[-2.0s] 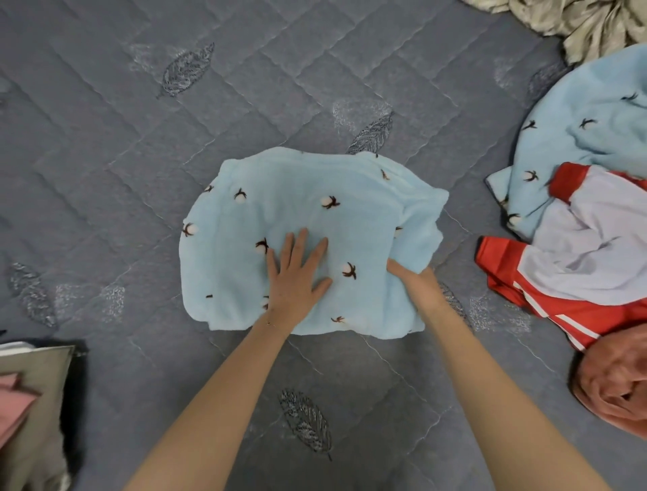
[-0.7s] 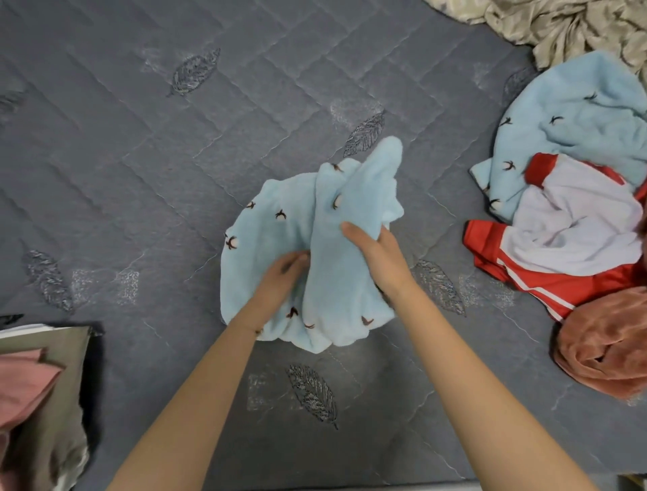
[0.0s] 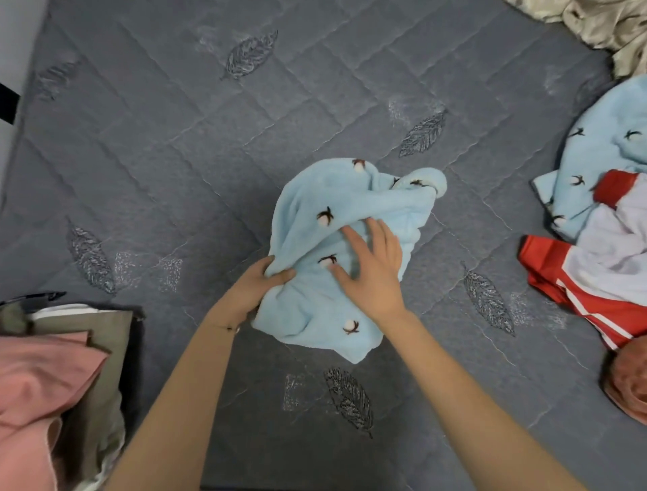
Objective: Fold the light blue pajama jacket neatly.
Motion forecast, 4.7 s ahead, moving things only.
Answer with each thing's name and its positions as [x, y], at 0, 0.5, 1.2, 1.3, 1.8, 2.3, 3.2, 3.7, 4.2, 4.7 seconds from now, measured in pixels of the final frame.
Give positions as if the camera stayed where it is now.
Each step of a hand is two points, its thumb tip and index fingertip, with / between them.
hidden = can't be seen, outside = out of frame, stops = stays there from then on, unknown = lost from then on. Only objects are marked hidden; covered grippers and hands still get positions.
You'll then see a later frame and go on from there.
light blue pajama jacket: [342, 255] [343, 254] [337, 255] [339, 257] [347, 270] [345, 295] [329, 297] [313, 322] [144, 348] outside
left hand: [297, 269]/[299, 262] [317, 249]/[309, 218] [281, 284]/[249, 275] [281, 290]/[271, 283] [281, 257]/[277, 255] [271, 279]/[224, 269] [276, 299]/[273, 283] [216, 338]/[225, 314] outside outside
right hand: [330, 262]/[343, 228] [325, 220]/[315, 198] [362, 219]/[408, 185] [374, 220]/[429, 208] [398, 283]/[403, 271] [409, 307]/[450, 294] [372, 294]/[370, 278] [368, 317]/[356, 302] [127, 398]/[154, 351] outside

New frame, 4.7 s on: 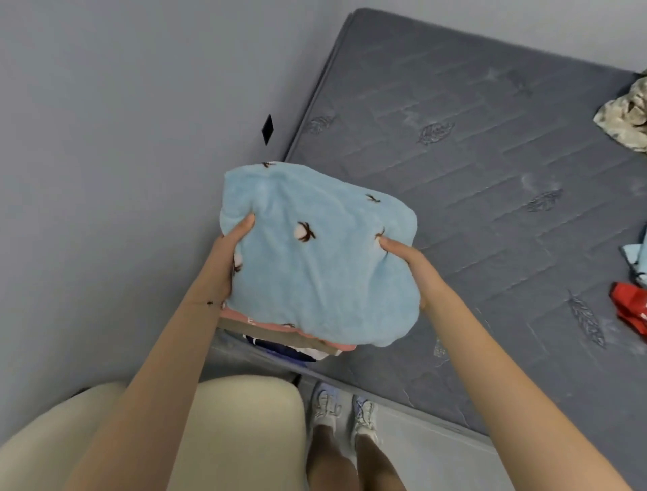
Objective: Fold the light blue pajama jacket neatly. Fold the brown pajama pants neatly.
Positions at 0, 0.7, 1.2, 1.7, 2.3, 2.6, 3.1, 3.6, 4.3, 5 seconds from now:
light blue pajama jacket: [318, 255] [286, 266] [289, 277] [287, 284] [287, 279] stops
left hand: [258, 216]/[268, 215] [220, 221]/[225, 229] [224, 235]/[228, 242] [220, 239]/[225, 247] [243, 236]/[221, 212] [290, 249]/[278, 220] [528, 300]/[522, 255] outside outside outside
right hand: [378, 242]/[366, 237] [330, 251]/[331, 249] [323, 261]/[330, 260] [322, 271]/[329, 267] [316, 264]/[351, 241] [342, 269]/[369, 237] [567, 338]/[611, 304] outside outside outside

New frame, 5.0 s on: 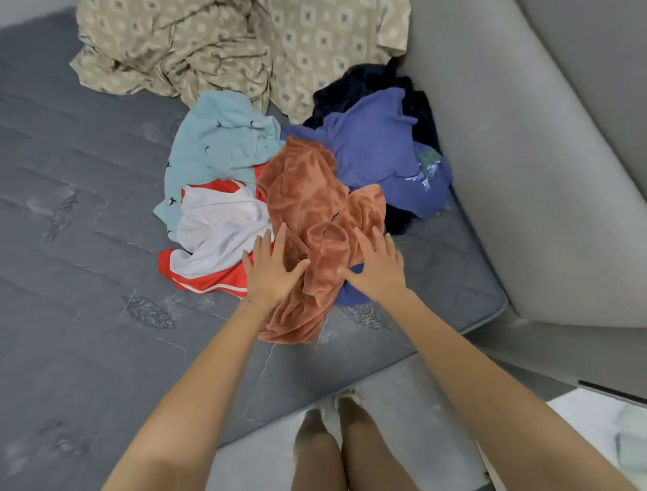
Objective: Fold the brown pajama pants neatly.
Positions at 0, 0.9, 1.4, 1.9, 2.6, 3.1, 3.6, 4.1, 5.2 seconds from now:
brown pajama pants: [315, 235] [306, 227] [224, 267] outside outside outside outside outside outside
left hand: [307, 259]/[279, 224] [311, 239]/[298, 244] [186, 233]/[169, 238] outside outside outside outside outside outside
right hand: [338, 268]/[358, 227] [313, 240]/[327, 234] [200, 219]/[214, 209] outside outside outside outside outside/[43, 366] outside

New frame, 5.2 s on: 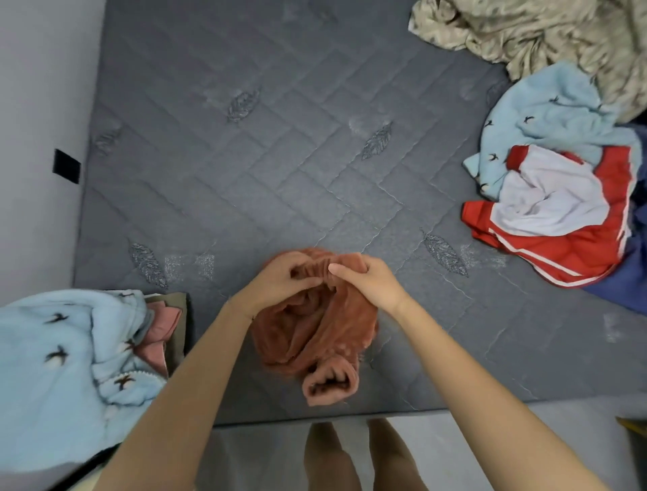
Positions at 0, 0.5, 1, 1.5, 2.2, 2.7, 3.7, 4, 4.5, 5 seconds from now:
brown pajama pants: [318, 319] [326, 312] [309, 331] [282, 346] [310, 315] [314, 316] [327, 254] [342, 248] [323, 215] [401, 199]
left hand: [324, 281]/[323, 274] [257, 227]/[263, 219] [129, 105]/[134, 133] [76, 50]/outside [148, 154]/[109, 161] [175, 208]/[186, 182] [281, 3]/outside [341, 98]/[372, 45] outside [331, 198]/[340, 184]
right hand: [330, 269]/[331, 270] [349, 151]/[346, 156] [386, 184]/[458, 179] [337, 293]/[348, 272] [369, 218]/[377, 216] [394, 247]/[415, 240] outside [358, 9]/[379, 31] outside unknown

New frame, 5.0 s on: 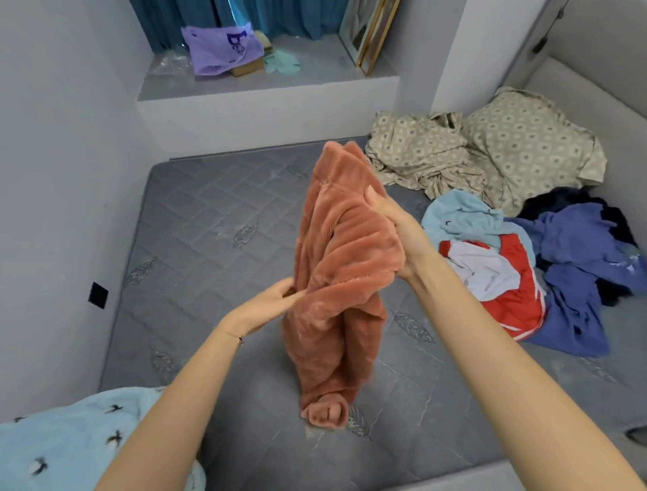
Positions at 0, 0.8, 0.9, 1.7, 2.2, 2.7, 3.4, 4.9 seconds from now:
brown pajama pants: [339, 283] [372, 343] [372, 342] [366, 346] [373, 347] [364, 349] [350, 337] [351, 352]
left hand: [312, 288]/[316, 281] [352, 312]/[348, 301] [355, 326]/[352, 315] [304, 333]/[294, 322] [323, 362]/[319, 351] [304, 361]/[296, 365] [288, 364]/[280, 362] [287, 413]/[278, 432]
right hand: [356, 189]/[339, 177] [429, 311]/[434, 302] [428, 318]/[433, 309] [385, 341]/[387, 328] [328, 355]/[330, 326] [341, 376]/[338, 364] [337, 359]/[336, 357] [306, 339]/[311, 342]

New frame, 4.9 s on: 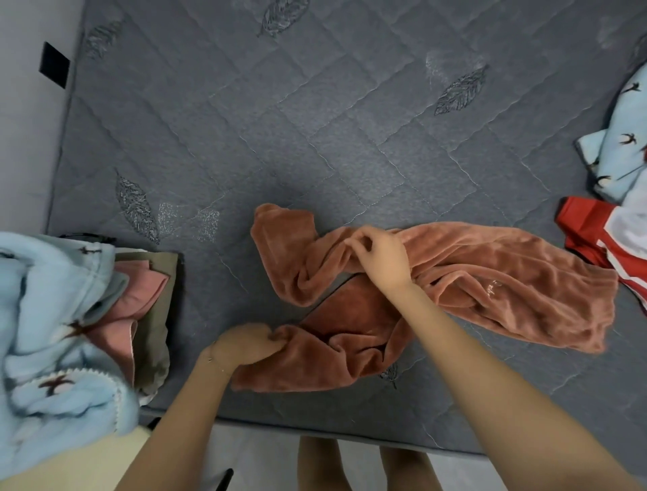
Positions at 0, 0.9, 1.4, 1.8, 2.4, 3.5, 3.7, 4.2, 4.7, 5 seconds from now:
brown pajama pants: [420, 283] [389, 238] [384, 241] [394, 243] [391, 240] [392, 241] [391, 249] [387, 244] [385, 227] [380, 229]
left hand: [290, 332]/[272, 354] [247, 170]/[233, 151] [218, 195]/[176, 189] [201, 198]/[168, 196] [178, 182]/[153, 163] [334, 252]/[331, 232] [345, 293]/[336, 285] [297, 260]/[303, 263] [305, 159]/[308, 158] [318, 182]/[303, 174]
right hand: [348, 238]/[355, 244] [376, 171]/[380, 179] [361, 218]/[383, 202] [349, 218]/[349, 216] [348, 222]/[351, 216] [341, 251]/[351, 218] [345, 280]/[345, 262] [363, 245]/[366, 251] [394, 203]/[419, 215] [426, 191]/[444, 211]

